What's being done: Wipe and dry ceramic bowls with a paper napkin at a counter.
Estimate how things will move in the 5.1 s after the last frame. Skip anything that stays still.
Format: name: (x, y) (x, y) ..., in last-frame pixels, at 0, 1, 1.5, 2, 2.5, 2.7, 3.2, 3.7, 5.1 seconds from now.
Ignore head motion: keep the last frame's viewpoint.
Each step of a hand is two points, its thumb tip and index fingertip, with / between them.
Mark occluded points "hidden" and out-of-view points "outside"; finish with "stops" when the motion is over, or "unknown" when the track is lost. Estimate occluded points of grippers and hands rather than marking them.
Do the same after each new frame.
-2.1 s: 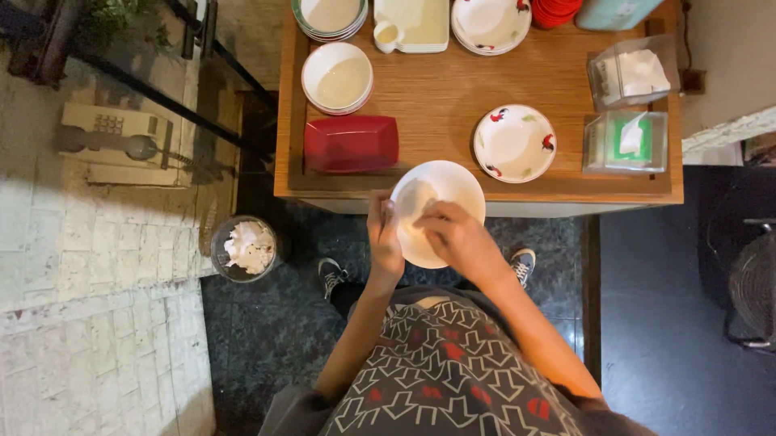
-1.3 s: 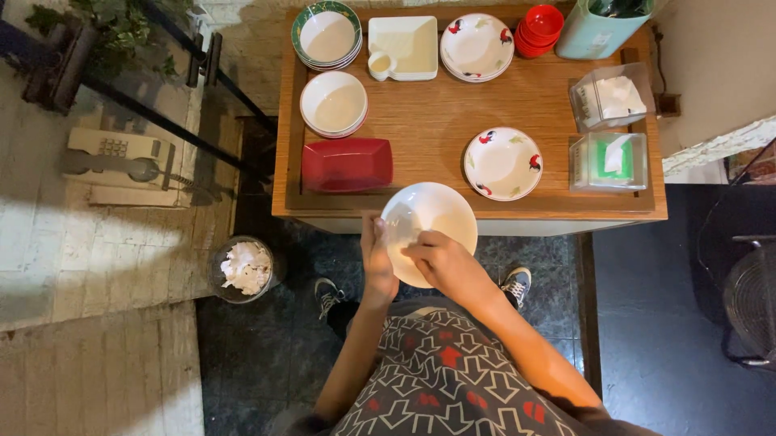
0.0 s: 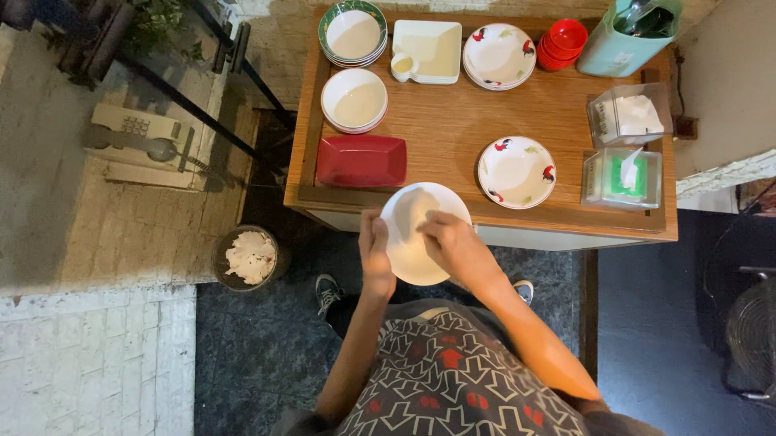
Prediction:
white ceramic bowl with rooster print: (424, 233) (426, 233) (428, 233) (413, 223) (393, 220) (363, 189) (386, 125) (415, 108) (398, 97)
white paper napkin: (418, 214) (419, 209) (417, 215) (410, 200) (376, 198) (363, 195) (395, 147) hidden (399, 35)
left hand: (376, 218)/(389, 220) (377, 217)/(391, 223) (375, 218)/(391, 224) (363, 217)/(375, 217) (354, 209)/(351, 198) (313, 176)/(325, 181) (331, 119)/(348, 123) (430, 136)/(410, 106) (368, 108)/(388, 117)
right hand: (424, 235)/(418, 234) (425, 226)/(417, 224) (414, 232)/(416, 226) (415, 219)/(411, 208) (368, 218)/(363, 211) (357, 220)/(349, 219) (392, 172)/(387, 168) (425, 123)/(422, 131) (381, 98)/(392, 61)

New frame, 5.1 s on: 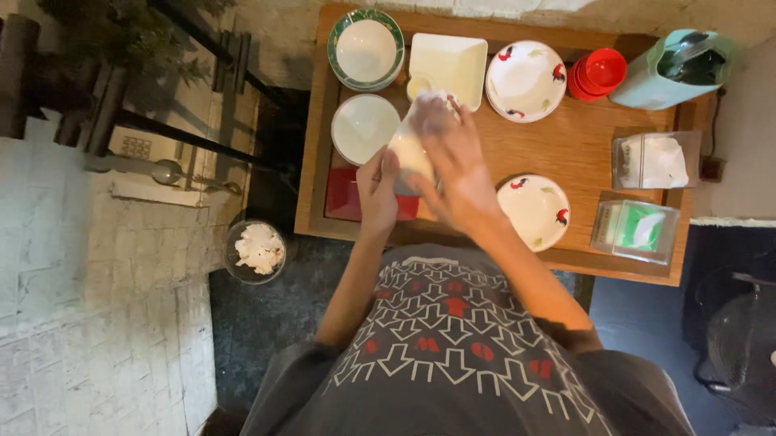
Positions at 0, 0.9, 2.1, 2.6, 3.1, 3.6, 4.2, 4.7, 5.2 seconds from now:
white ceramic bowl with rooster print: (418, 145) (412, 147) (415, 161) (399, 152) (399, 160) (408, 163) (402, 144) stops
white paper napkin: (427, 104) (421, 106) (426, 120) (396, 145) (403, 114) (393, 132) (383, 152) (384, 175) (453, 135)
left hand: (386, 157)/(407, 163) (374, 163)/(400, 174) (379, 170)/(395, 203) (356, 165)/(370, 199) (361, 174)/(381, 202) (354, 170)/(379, 188) (349, 165)/(374, 182) (338, 162)/(369, 144) (325, 152)/(360, 135)
right hand: (403, 172)/(416, 129) (408, 179)/(410, 127) (412, 175)/(420, 131) (396, 192)/(392, 147) (399, 172)/(398, 121) (442, 153)/(426, 112) (377, 215)/(364, 176) (395, 207)/(378, 191) (426, 209)/(453, 147)

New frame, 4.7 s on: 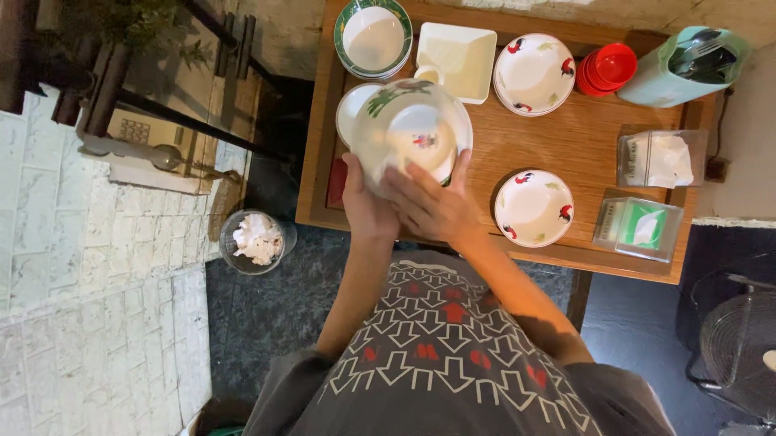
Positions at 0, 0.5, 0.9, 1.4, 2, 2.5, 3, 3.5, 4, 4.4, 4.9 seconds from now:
white ceramic bowl with rooster print: (410, 137) (405, 136) (408, 142) (433, 150) (422, 151) (433, 159) (428, 166) (429, 160) (434, 152) (427, 146) (410, 136)
white paper napkin: (390, 170) (464, 131) (450, 107) (440, 137) (443, 153) (412, 155) (436, 124) (452, 123) (450, 116) (476, 126) (448, 136)
left hand: (344, 155)/(375, 137) (331, 144)/(367, 128) (349, 136)/(380, 131) (380, 142)/(404, 144) (371, 137)/(391, 133) (397, 159)/(426, 165) (399, 164)/(417, 186) (397, 153)/(405, 186) (403, 146)/(406, 180) (376, 135)/(402, 154) (346, 128)/(378, 125)
right hand: (400, 203)/(383, 186) (433, 206)/(463, 144) (434, 178)/(451, 111) (423, 185)/(432, 143) (427, 205)/(434, 167) (404, 200)/(404, 163) (422, 174)/(427, 130) (452, 147)/(448, 125) (434, 166)/(431, 135) (478, 176)/(471, 125) (440, 198)/(445, 136)

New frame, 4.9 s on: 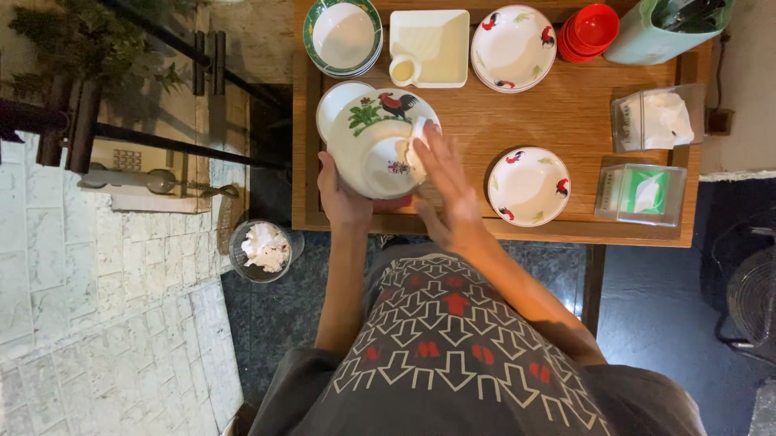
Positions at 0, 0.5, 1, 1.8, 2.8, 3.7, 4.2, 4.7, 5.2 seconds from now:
white ceramic bowl with rooster print: (383, 143) (386, 134) (400, 126) (404, 116) (401, 114) (400, 107) (397, 112) (390, 118) (394, 128)
white paper napkin: (418, 140) (443, 113) (455, 102) (465, 97) (459, 99) (432, 138) (443, 140) (437, 132) (450, 122)
left hand: (317, 144)/(351, 135) (324, 153)/(352, 126) (371, 152)/(379, 124) (372, 155)/(375, 127) (376, 158)/(375, 135) (367, 151)/(384, 121) (366, 157)/(368, 136) (369, 154)/(372, 129) (393, 154)/(395, 133)
right hand: (417, 204)/(416, 140) (438, 166)/(450, 107) (426, 170)/(458, 105) (436, 157)/(463, 100) (409, 167)/(454, 101) (385, 214)/(421, 147) (401, 203)/(440, 145) (397, 192)/(425, 136) (426, 191)/(443, 131)

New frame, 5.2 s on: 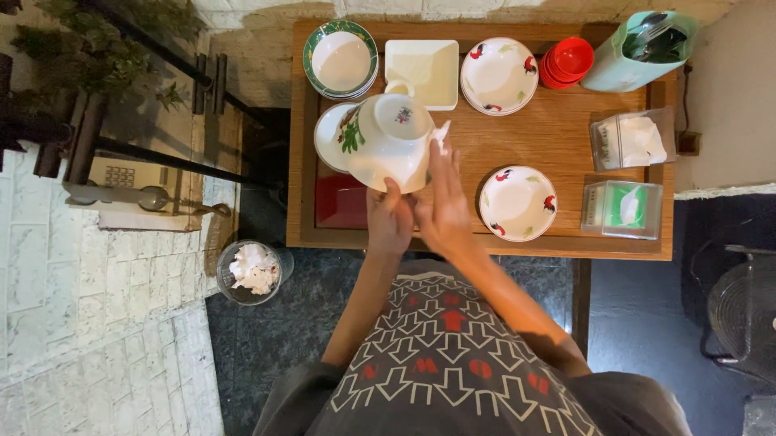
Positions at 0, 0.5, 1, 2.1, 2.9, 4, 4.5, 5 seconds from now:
white ceramic bowl with rooster print: (387, 142) (378, 132) (372, 130) (412, 157) (391, 158) (349, 171) (335, 204) (360, 215)
white paper napkin: (439, 136) (420, 154) (410, 162) (425, 114) (381, 150) (398, 150) (368, 178) (392, 228)
left hand: (385, 166)/(387, 147) (368, 173)/(360, 150) (353, 171)/(346, 152) (395, 182)/(406, 168) (375, 185)/(388, 174) (311, 202)/(317, 180) (304, 236)/(309, 214) (324, 236)/(343, 219)
right hand: (417, 200)/(432, 145) (403, 242)/(413, 164) (388, 231)/(407, 161) (414, 164)/(414, 121) (377, 196)/(372, 159) (389, 199)/(396, 163) (369, 214)/(363, 193) (384, 201)/(380, 188)

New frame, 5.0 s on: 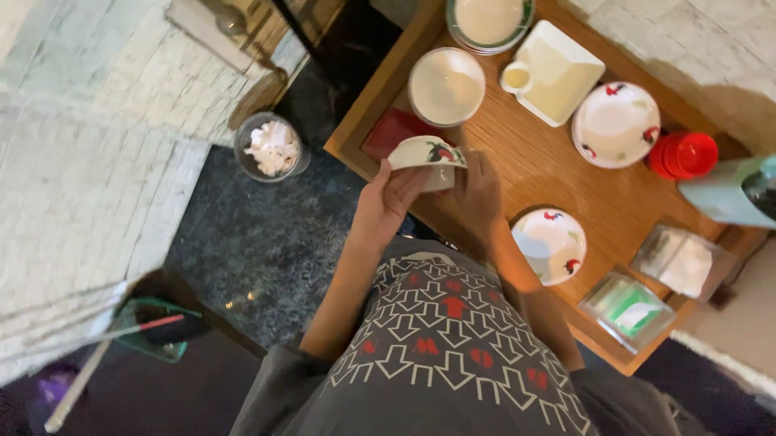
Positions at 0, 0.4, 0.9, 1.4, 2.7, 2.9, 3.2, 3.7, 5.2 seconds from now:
white ceramic bowl with rooster print: (427, 162) (411, 234) (402, 329) (413, 347) (467, 188) (486, 173) (476, 104) (450, 87) (433, 102)
white paper napkin: (448, 194) (439, 237) (427, 285) (425, 307) (524, 206) (536, 201) hidden hidden hidden
green-rimmed ceramic bowl: (490, 16) (490, 16) (490, 16) (490, 16) (490, 16) (490, 16) (490, 16) (490, 16) (476, 7)
left hand: (387, 158)/(410, 155) (382, 248)/(384, 264) (394, 362)/(416, 371) (407, 380)/(430, 388) (433, 184)/(428, 219) (451, 164)/(432, 187) (447, 89)/(427, 106) (416, 79)/(413, 92) (438, 33)/(434, 30)
right hand: (454, 165)/(458, 152) (433, 210)/(447, 216) (411, 289)/(433, 289) (418, 314)/(454, 310) (505, 209)/(505, 203) (519, 193)/(517, 198) (503, 124)/(505, 131) (472, 104)/(476, 112) (485, 67)/(497, 74)

